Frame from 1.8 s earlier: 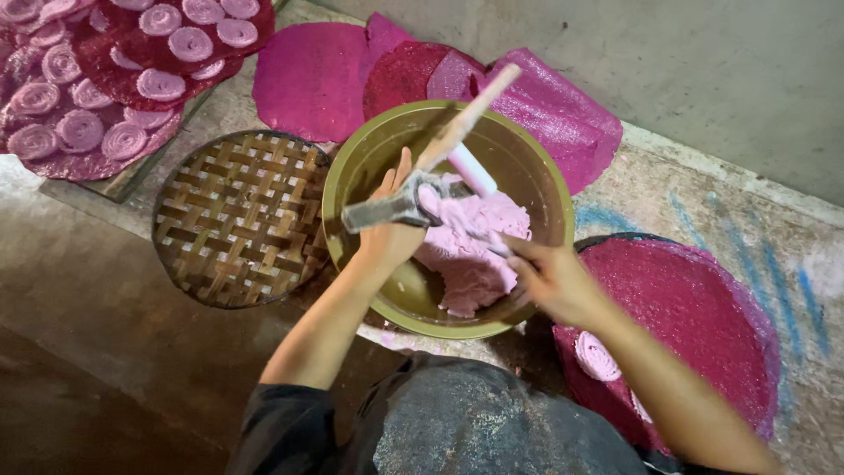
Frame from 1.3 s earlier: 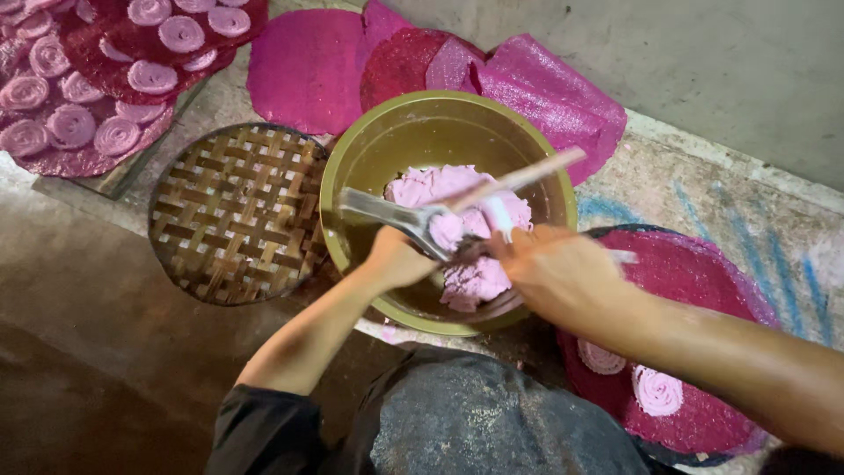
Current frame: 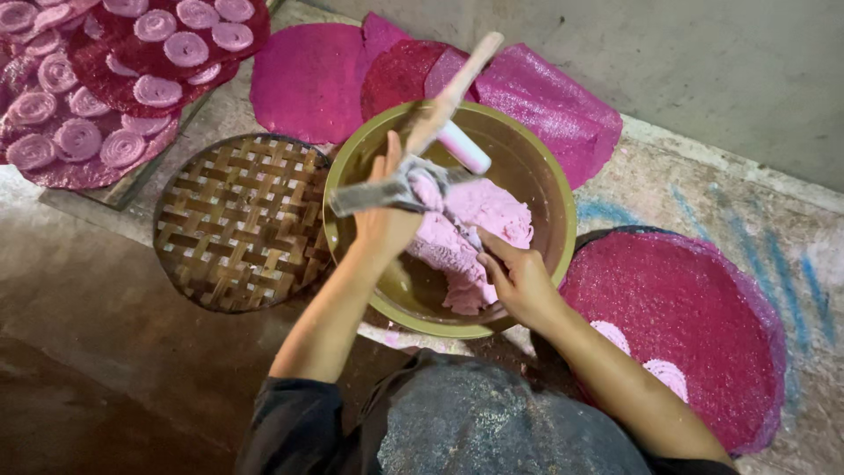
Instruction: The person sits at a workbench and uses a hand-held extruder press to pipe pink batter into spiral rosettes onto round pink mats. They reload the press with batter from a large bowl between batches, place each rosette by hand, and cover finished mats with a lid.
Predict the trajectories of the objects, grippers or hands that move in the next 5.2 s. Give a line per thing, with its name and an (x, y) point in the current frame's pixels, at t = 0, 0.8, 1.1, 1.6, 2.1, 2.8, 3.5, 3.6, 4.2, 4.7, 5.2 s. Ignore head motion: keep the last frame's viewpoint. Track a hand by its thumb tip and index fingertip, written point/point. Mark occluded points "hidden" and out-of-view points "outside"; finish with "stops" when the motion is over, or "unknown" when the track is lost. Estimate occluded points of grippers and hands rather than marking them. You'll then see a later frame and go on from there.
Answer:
hand-held extruder press: (415, 185) (482, 269) (486, 296) (524, 269) outside (711, 402) (661, 369) (668, 372) (696, 364) (695, 365) (687, 367)
round tray with pink mesh mat: (675, 336) (675, 336) (675, 336) (675, 336) (675, 336) (688, 351) stops
left hand: (425, 187)/(393, 136) (486, 303)/(490, 265) (492, 322)/(499, 291) (525, 295)/(535, 233) (574, 270)/(565, 235) (601, 341)/(604, 293) (591, 270)/(608, 269) (591, 270)/(611, 274) (610, 247)/(636, 259) (610, 245)/(637, 257) (601, 250)/(628, 262)
right hand: (486, 258)/(483, 233) (586, 246)/(636, 158) (523, 320)/(530, 291) (593, 357)/(548, 286) outside/(803, 434) outside/(700, 437) (727, 424)/(677, 452) (733, 425)/(686, 459) (763, 420)/(717, 449) (760, 420)/(725, 460) (757, 421)/(725, 473)

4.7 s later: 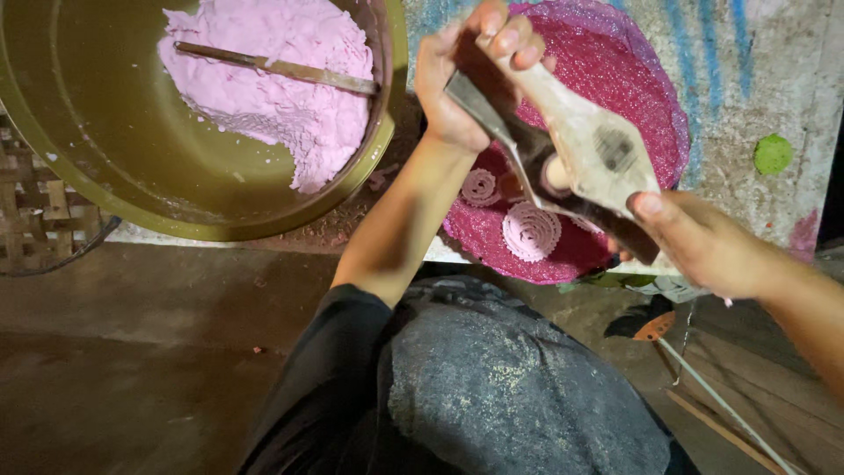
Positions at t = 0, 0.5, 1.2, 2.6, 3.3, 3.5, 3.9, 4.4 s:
hand-held extruder press: (570, 161) (562, 165) (576, 166) (649, 173) (603, 179) (615, 143) (609, 125) (637, 105)
left hand: (446, 26)/(482, 35) (440, 37)/(476, 46) (461, 31)/(497, 44) (475, 149)/(480, 140) (524, 15)/(599, 27) outside/(554, 31) outside/(535, 23) outside
right hand: (640, 199)/(612, 243) (636, 201)/(610, 256) (644, 200)/(618, 251) (698, 249)/(621, 214) (675, 209)/(610, 231) (666, 185)/(637, 224) (655, 165)/(642, 207) (693, 149)/(667, 194)

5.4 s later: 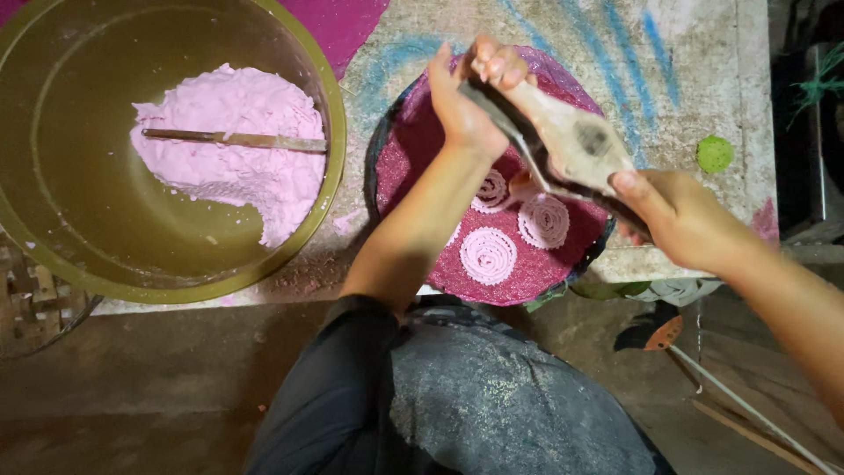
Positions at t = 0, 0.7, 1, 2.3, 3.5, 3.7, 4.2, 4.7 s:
hand-held extruder press: (561, 145) (568, 150) (582, 158) (657, 190) (682, 193) (676, 186) (657, 184) (666, 197)
left hand: (443, 42)/(478, 65) (463, 42)/(493, 68) (507, 90)/(543, 93) (435, 105)/(447, 94) (290, 145)/(294, 103) (279, 142)/(256, 79) (417, 197)/(436, 170) (415, 188)/(424, 178)
right hand: (617, 175)/(613, 216) (627, 179)/(617, 214) (636, 194)/(630, 235) (688, 256)/(629, 227) (708, 263)/(652, 224) (705, 254)/(655, 214) (690, 251)/(633, 217) (698, 266)/(642, 230)

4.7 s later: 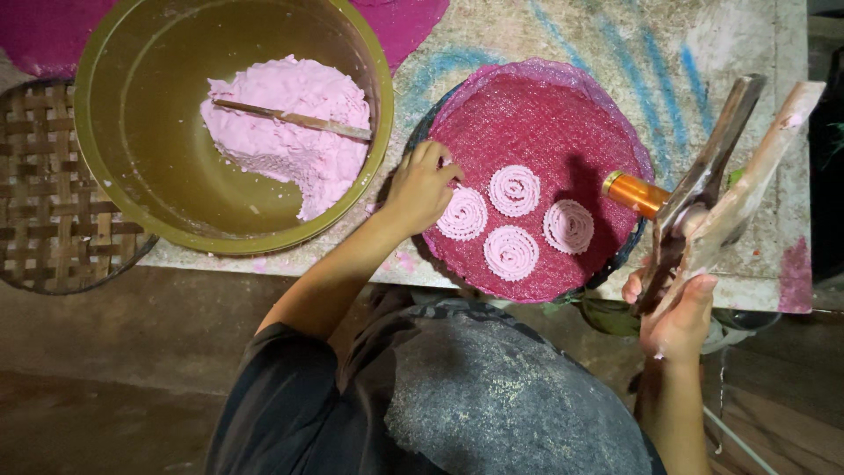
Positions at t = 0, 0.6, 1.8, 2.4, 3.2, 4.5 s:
hand-held extruder press: (692, 218) (683, 214) (654, 196) (514, 175) (514, 159) (489, 133)
left hand: (446, 189)/(457, 181) (444, 192)/(452, 186) (430, 183)/(427, 161) (401, 81)/(440, 103) (396, 69)/(429, 100) (385, 42)/(412, 71)
right hand: (720, 286)/(666, 250) (712, 280)/(661, 243) (692, 252)/(632, 236) (569, 194)/(563, 231) (568, 178)/(567, 185) (540, 161)/(536, 156)

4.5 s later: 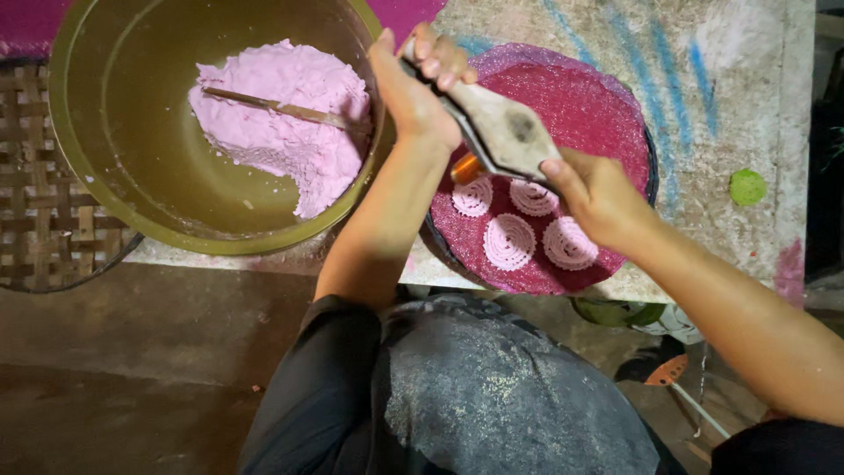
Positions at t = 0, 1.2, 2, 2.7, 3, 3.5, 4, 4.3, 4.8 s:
hand-held extruder press: (498, 132) (560, 99) (616, 164) (372, 328) (289, 340) (209, 149) (157, 171) (164, 177) (158, 164)
thin wooden spatula: (285, 110) (285, 110) (285, 110) (285, 110) (285, 110) (305, 114) (323, 117) (330, 158) (378, 201)
left hand: (391, 31)/(420, 63) (473, 150)/(481, 130) (428, 194)/(443, 179) (464, 301)/(463, 306) (299, 326)/(293, 331) (224, 193)/(246, 184) (194, 159)/(145, 132) (200, 161)/(142, 129) (194, 151)/(135, 115)
right hand: (551, 163)/(544, 156) (601, 139)/(598, 169) (645, 222)/(603, 221) (465, 326)/(462, 232) (397, 350)/(408, 310) (309, 61)/(271, 27) (350, 121)/(336, 112) (363, 166)/(344, 152) (418, 194)/(393, 196)

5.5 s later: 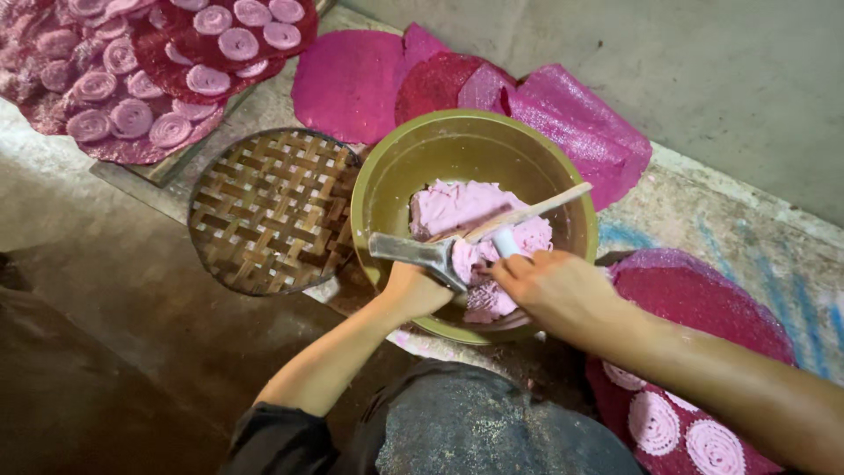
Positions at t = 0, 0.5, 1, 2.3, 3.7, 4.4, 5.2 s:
hand-held extruder press: (455, 255) (446, 238) (454, 234) (449, 210) outside (750, 409) (721, 415)
thin wooden spatula: (485, 268) (496, 256) (478, 241) (496, 240) stops
round tray with pink mesh mat: (688, 363) (688, 363) (688, 363) (688, 363) (688, 363) (663, 357) (673, 362)
left hand: (467, 268)/(468, 249) (455, 247)/(454, 207) (465, 244)/(464, 206) (451, 240)/(457, 228) (618, 298)/(612, 254) (554, 357)/(532, 315) (567, 367)/(550, 319)
right hand: (528, 282)/(506, 264) (537, 275)/(521, 254) (523, 262)/(506, 242) (529, 193)/(514, 154) outside/(795, 443) outside/(724, 440) outside/(701, 445)

